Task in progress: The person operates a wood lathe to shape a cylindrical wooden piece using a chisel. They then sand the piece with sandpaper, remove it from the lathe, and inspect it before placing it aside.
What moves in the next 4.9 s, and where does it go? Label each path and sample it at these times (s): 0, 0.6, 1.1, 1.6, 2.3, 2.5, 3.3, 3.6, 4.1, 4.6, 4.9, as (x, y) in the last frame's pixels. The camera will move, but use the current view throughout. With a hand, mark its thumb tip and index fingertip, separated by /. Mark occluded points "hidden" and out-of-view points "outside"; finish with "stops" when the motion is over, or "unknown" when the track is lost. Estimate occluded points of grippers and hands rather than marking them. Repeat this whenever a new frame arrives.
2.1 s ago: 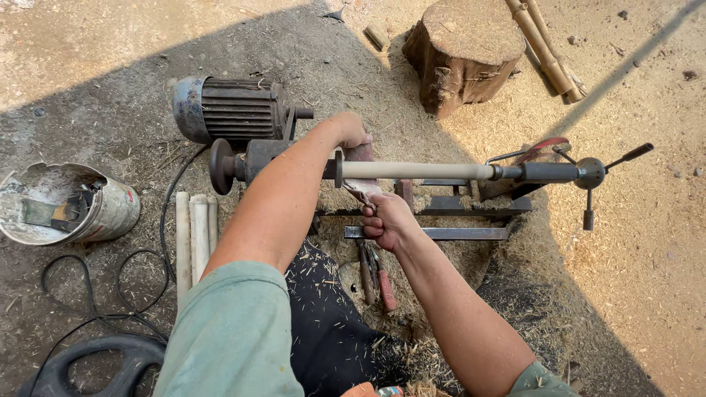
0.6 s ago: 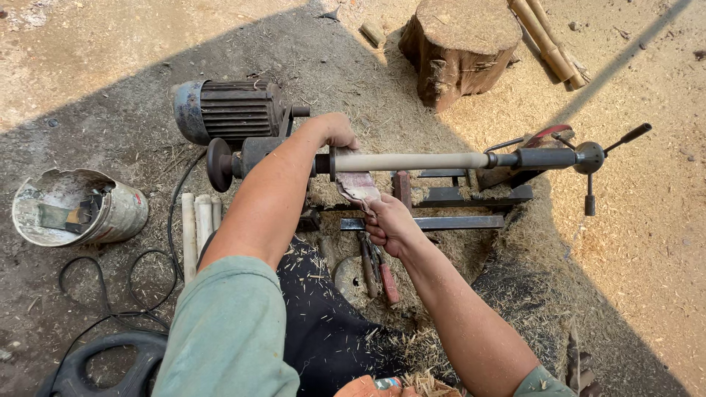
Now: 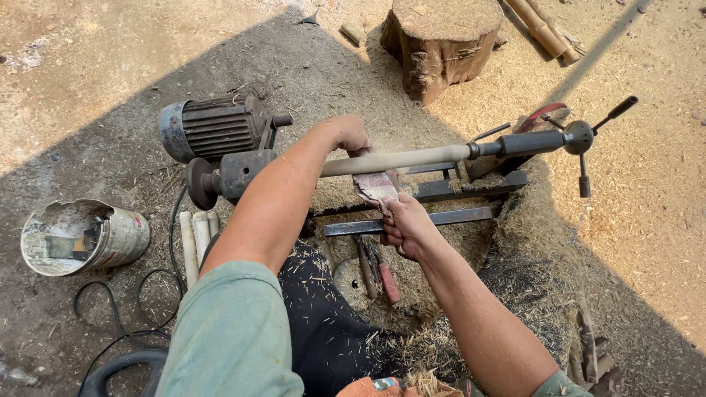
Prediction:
worn reddish sandpaper strip: (374, 182) (423, 176) (437, 176) (391, 182) (338, 184) (336, 184) (420, 182) (438, 180) (417, 181) (358, 187) (338, 188)
left hand: (369, 147)/(360, 148) (420, 138)/(413, 142) (436, 139)/(419, 140) (387, 145)/(380, 147) (338, 151)/(327, 150) (331, 150)/(333, 152) (420, 145)/(411, 144) (439, 142)/(430, 143) (412, 143)/(403, 147) (354, 148)/(345, 149) (333, 154)/(326, 150)
right hand: (386, 199)/(383, 203) (440, 192)/(441, 199) (457, 190)/(458, 198) (404, 196)/(402, 205) (347, 203)/(343, 209) (347, 200)/(342, 206) (443, 196)/(440, 201) (459, 193)/(457, 199) (438, 195)/(437, 201) (373, 201)/(370, 207) (348, 201)/(347, 208)

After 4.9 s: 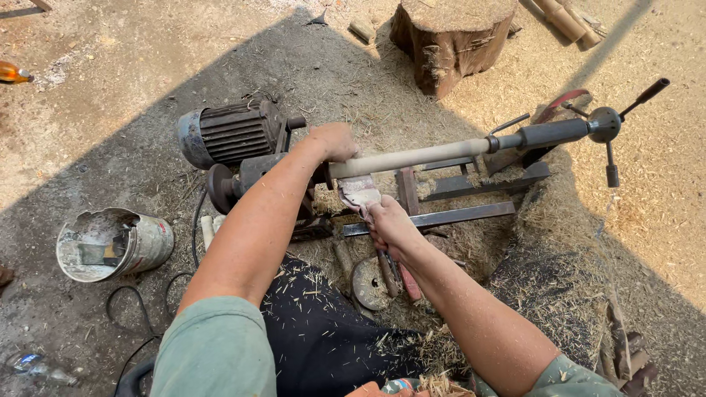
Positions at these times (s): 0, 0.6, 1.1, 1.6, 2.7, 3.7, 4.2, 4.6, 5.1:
smooth pale turned wooden tube: (408, 158) (408, 158) (408, 158) (397, 158) (384, 153) (391, 162) (370, 170) (378, 168) (377, 168)
worn reddish sandpaper strip: (357, 189) (390, 186) (451, 181) (504, 210) (497, 268) stops
three-spoked metal tailstock handwheel: (603, 125) (603, 125) (603, 125) (603, 125) (589, 118) (574, 135) (644, 115) (598, 134) (593, 135)
left hand: (350, 155)/(343, 151) (385, 150)/(376, 153) (448, 142)/(433, 144) (454, 160)/(427, 159) (409, 161)/(401, 152) (462, 165)/(453, 151) (380, 171)/(370, 161) (412, 171)/(403, 161) (405, 176)/(395, 165)
right hand: (366, 201)/(365, 209) (404, 197)/(402, 204) (469, 190)/(469, 198) (529, 234)/(529, 247) (573, 151)/(570, 158) (566, 114)/(552, 125) (640, 143)/(617, 152) (594, 136)/(581, 130) (596, 144)/(579, 141)

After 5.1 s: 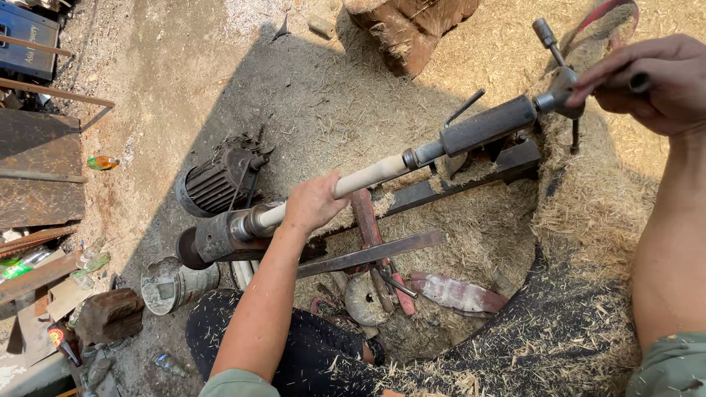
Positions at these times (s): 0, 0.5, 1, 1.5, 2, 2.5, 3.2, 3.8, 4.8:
three-spoked metal tailstock handwheel: (567, 93) (550, 94) (557, 98) (565, 93) (562, 89) (564, 90) (565, 94) (573, 88) (580, 89)
left hand: (349, 199)/(337, 190) (364, 199)/(352, 184) (392, 183)/(374, 172) (388, 188)/(373, 173) (389, 188)/(375, 166) (387, 187)/(377, 158) (387, 189)/(378, 160) (385, 187)/(373, 165) (380, 185)/(368, 178)
right hand: (614, 81)/(579, 86) (586, 111)/(562, 125) (569, 116)/(556, 129) (589, 83)/(558, 90) (578, 86)/(554, 92) (575, 118)/(561, 130) (595, 129)/(578, 147) (613, 90)/(581, 101) (596, 80)/(573, 62)

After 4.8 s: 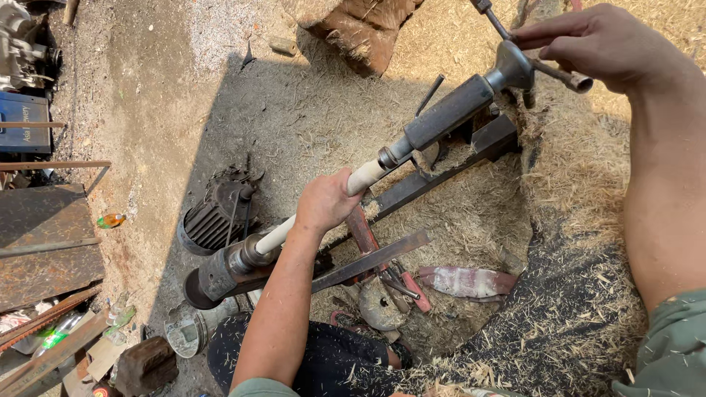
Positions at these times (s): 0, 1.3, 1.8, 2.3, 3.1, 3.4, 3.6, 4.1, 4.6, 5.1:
smooth pale turned wooden tube: (320, 206) (328, 216) (254, 244) (275, 278) (254, 310) (282, 322) (289, 316) (266, 325) (273, 303) (285, 299)
three-spoked metal tailstock handwheel: (514, 66) (520, 69) (532, 48) outside stops
left hand: (363, 194)/(350, 189) (350, 216)/(346, 206) (255, 230)/(267, 228) (211, 268)/(234, 263) (231, 314)/(256, 297) (240, 274)/(266, 275) (257, 260)/(278, 263) (225, 302)/(263, 290) (250, 316)/(263, 304) (254, 329)/(265, 310)
right hand: (541, 49)/(516, 37) (567, 48)/(531, 57) (573, 28)/(540, 32) (428, 273)/(416, 258) (315, 360)/(328, 341) (306, 349)/(291, 379) (295, 348)/(279, 379) (294, 364)/(297, 358) (325, 341)/(335, 329) (342, 330)/(353, 316)

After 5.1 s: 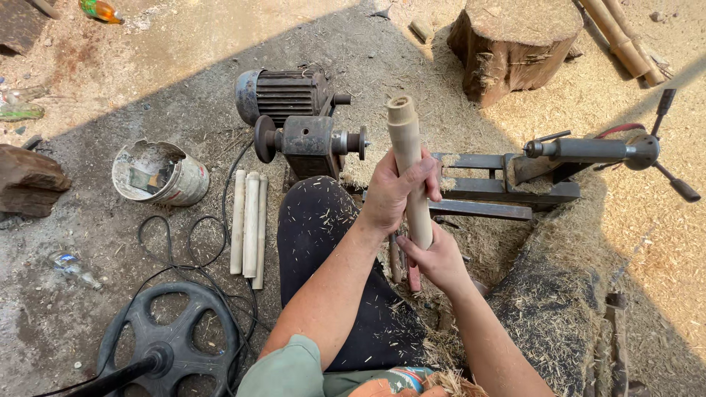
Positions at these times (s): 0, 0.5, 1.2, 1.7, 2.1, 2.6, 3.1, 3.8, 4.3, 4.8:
smooth pale turned wooden tube: (411, 173) (418, 190) (573, 196) (614, 199) (558, 174) (537, 199) (510, 214) (525, 219) (450, 208) (210, 185)
left hand: (429, 162)/(427, 160) (408, 170)/(418, 136) (468, 187)/(463, 163) (467, 211)/(470, 187) (497, 269)/(502, 245) (505, 245)/(506, 209) (553, 234)/(554, 198) (445, 203)/(442, 194) (368, 211)/(356, 175) (228, 230)/(213, 221)
right hand: (399, 242)/(408, 239) (414, 229)/(429, 223) (588, 204)/(649, 197) (652, 213)/outside (569, 192)/(556, 171) (500, 222)/(506, 197) (487, 223)/(501, 198) (519, 221)/(526, 206) (502, 227)/(521, 217) (487, 207)/(507, 174)

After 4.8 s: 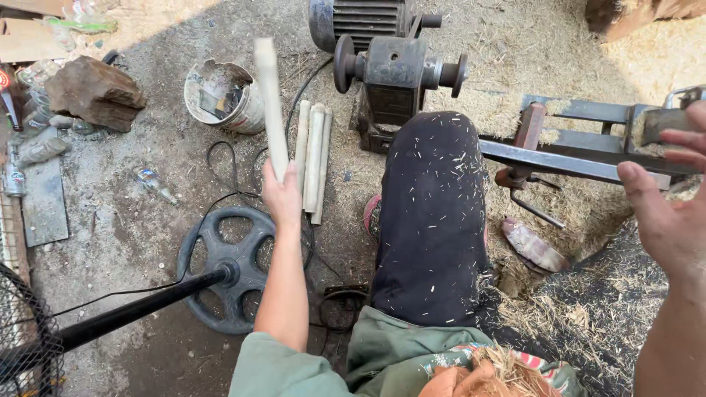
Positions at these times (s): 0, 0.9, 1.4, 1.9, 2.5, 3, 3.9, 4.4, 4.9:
raw tan bamboo piece: hidden hidden hidden hidden (511, 280) (517, 282) (523, 206) (525, 208) (601, 239)
raw brownish bamboo piece: hidden hidden hidden hidden (599, 246) (599, 246) (551, 210) (530, 287) (567, 279)
right hand: (620, 164)/(669, 122) (599, 309)/(590, 289) (634, 300)/(638, 298) (544, 262)/(564, 256) (603, 282)/(594, 277) (540, 236)/(555, 247) (535, 204)/(536, 200) (556, 210)/(563, 207) (533, 220)/(532, 221)

